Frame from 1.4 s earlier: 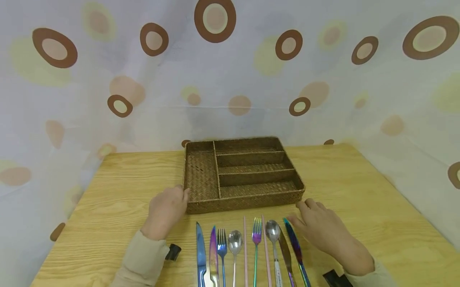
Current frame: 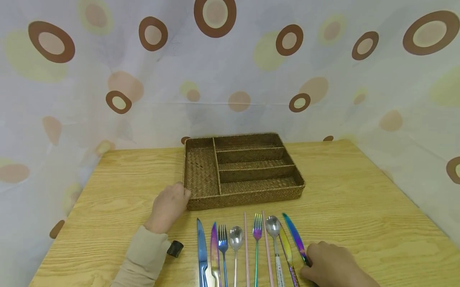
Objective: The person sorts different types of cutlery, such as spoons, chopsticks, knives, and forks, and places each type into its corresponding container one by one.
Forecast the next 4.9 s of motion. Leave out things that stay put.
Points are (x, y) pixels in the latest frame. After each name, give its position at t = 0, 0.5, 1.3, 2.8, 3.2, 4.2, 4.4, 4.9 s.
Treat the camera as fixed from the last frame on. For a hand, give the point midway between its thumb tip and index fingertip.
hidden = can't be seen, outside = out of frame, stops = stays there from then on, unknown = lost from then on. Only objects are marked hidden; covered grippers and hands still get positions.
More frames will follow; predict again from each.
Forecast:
iridescent blue-purple knife: (304, 256) (309, 251) (307, 244) (275, 187) (275, 185) (263, 182) (262, 183) (258, 186)
right hand: (311, 267) (319, 264) (315, 252) (293, 194) (287, 184) (275, 180) stops

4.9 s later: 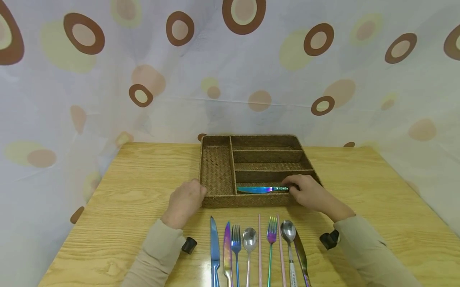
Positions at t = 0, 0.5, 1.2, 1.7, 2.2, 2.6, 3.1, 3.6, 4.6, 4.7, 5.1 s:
iridescent blue-purple knife: (275, 189) (256, 193) (248, 194) stops
iridescent gold knife: (304, 266) (304, 266) (304, 266) (304, 266) (304, 266) (304, 266) (305, 271) (307, 270) (323, 261) (324, 260) (327, 255)
right hand: (287, 184) (282, 186) (286, 182) (295, 184) (302, 214) (309, 256) (309, 284) (313, 283) (332, 274) (333, 272) (336, 268)

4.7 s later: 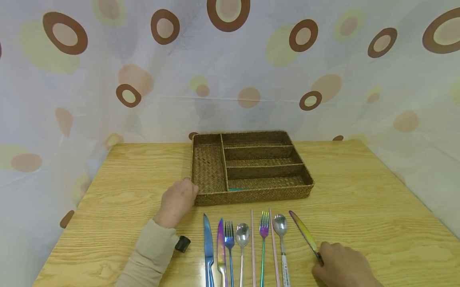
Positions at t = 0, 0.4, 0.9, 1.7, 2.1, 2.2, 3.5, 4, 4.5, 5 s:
iridescent gold knife: (316, 250) (318, 246) (320, 247) (309, 218) (294, 203) (292, 198) (267, 184) (257, 188) hidden hidden
right hand: (323, 262) (327, 258) (328, 256) (320, 226) (306, 206) (303, 201) (275, 182) (272, 184) (270, 180) (278, 180)

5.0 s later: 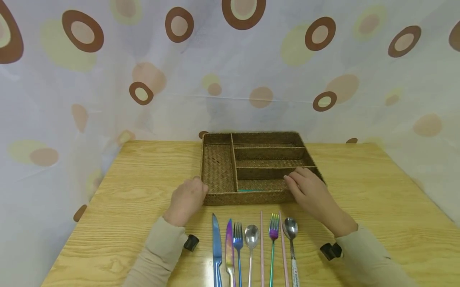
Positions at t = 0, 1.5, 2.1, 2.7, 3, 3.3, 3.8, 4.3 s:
steel spoon with white handle: (293, 257) (294, 254) (294, 251) (303, 230) (303, 213) (296, 196) (286, 173) (279, 161)
right hand: (289, 182) (297, 261) (300, 258) (306, 236) (309, 218) (304, 199) (294, 175) (285, 162)

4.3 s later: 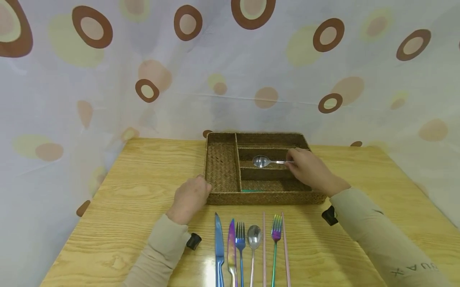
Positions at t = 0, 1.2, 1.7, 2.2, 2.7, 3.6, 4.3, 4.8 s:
pink chopstick: (287, 253) (287, 253) (287, 253) (287, 253) (287, 253) (289, 250) (294, 241) (289, 234)
right hand: (289, 163) (277, 164) (281, 165) (287, 168) (285, 224) (289, 262) (288, 257) (291, 248)

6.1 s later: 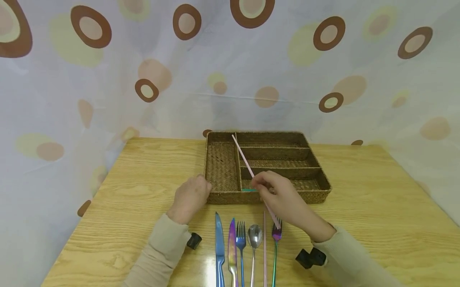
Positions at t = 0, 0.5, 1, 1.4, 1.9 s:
pink chopstick: (254, 177) (245, 170) (233, 164) (224, 161) (223, 160)
right hand: (258, 185) (250, 179) (236, 170) (227, 164) (225, 162)

